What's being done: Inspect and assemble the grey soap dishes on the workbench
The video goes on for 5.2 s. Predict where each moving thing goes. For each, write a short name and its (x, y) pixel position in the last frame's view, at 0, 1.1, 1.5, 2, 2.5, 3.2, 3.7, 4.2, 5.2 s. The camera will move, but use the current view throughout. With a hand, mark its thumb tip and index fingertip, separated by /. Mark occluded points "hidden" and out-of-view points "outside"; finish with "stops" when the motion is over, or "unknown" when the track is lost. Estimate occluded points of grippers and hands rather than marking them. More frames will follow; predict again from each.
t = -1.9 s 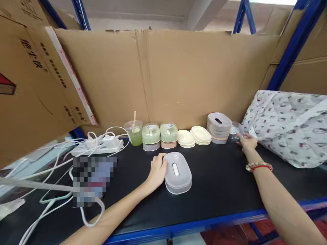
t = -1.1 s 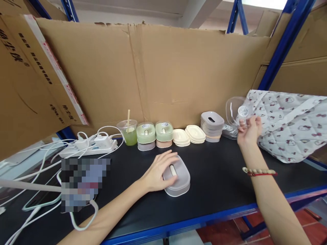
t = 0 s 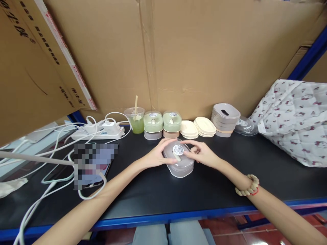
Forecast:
grey soap dish with cream insert: (179, 161) (154, 144) stops
clear lid with round sticker: (178, 154) (154, 139) stops
grey slotted soap dish: (226, 112) (227, 112) (188, 121) (173, 152) (171, 147) (165, 145) (172, 150) (173, 153) (179, 158)
cream soap dish insert: (205, 125) (205, 125) (205, 125) (204, 125) (202, 117) (177, 132) (171, 148) (173, 150) (179, 157)
left hand: (177, 162)/(178, 140) (178, 156)/(182, 153) (174, 141)/(173, 135) (168, 140)/(169, 147) (158, 133)/(169, 144) (153, 131)/(164, 133) (164, 136)/(168, 138) (167, 137)/(169, 136) (180, 150)/(178, 144)
right hand: (182, 154)/(179, 144) (226, 124)/(223, 118) (193, 142)/(194, 135) (205, 134)/(203, 127) (203, 132)/(199, 129) (182, 157)/(182, 155) (176, 155)/(183, 132) (180, 149)/(180, 134) (183, 145)/(177, 145)

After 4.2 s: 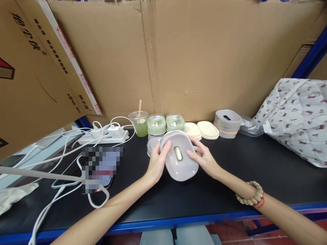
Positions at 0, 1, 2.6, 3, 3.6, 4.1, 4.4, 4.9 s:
grey slotted soap dish: (179, 156) (185, 161) (189, 180) (183, 154) (167, 144) (165, 144) (169, 143) (171, 144)
cream soap dish insert: (178, 153) (185, 160) (187, 182) (178, 152) (169, 146) (161, 141) (165, 142) (169, 143)
clear lid with round sticker: (251, 125) (251, 125) (250, 120) (224, 124) (162, 134) (161, 138) (166, 138) (170, 140)
left hand: (172, 140)/(174, 139) (186, 153)/(183, 146) (179, 170)/(185, 162) (166, 137)/(175, 138) (155, 128)/(156, 126) (157, 130)/(155, 128) (160, 133)/(158, 130) (162, 133)/(163, 130)
right hand: (185, 151)/(184, 136) (188, 148)/(181, 148) (238, 119)/(247, 119) unknown

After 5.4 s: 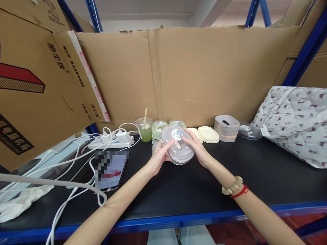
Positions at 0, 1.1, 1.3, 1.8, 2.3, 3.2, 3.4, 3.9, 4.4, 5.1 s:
grey soap dish with cream insert: hidden hidden hidden hidden hidden (169, 151) (167, 153) (165, 157) stops
grey slotted soap dish: (178, 146) (178, 144) (176, 149) (175, 150) (173, 149) (191, 132) (186, 132) (168, 143) (166, 146) (163, 146)
cream soap dish insert: (177, 144) (178, 144) (175, 147) (174, 147) (171, 147) (190, 130) (185, 130) (168, 142) (165, 145) (163, 144)
clear lid with round sticker: (177, 140) (178, 140) (177, 143) (176, 143) (174, 143) (192, 127) (187, 126) (168, 137) (166, 141) (163, 140)
left hand: (176, 139)/(174, 137) (172, 138)/(172, 133) (169, 137)/(176, 137) (170, 140)/(177, 139) (167, 138)/(173, 137) (175, 153)/(173, 143) (167, 141)/(168, 139) (159, 136)/(158, 130) (159, 138)/(159, 134) (190, 175)/(192, 176)
right hand: (181, 137)/(179, 129) (180, 141)/(179, 130) (181, 137)/(177, 134) (178, 141)/(177, 130) (177, 140)/(175, 132) (201, 126)/(196, 125) (194, 130)/(190, 127) (177, 140)/(178, 132) (173, 148)/(175, 137) (215, 130)/(214, 122)

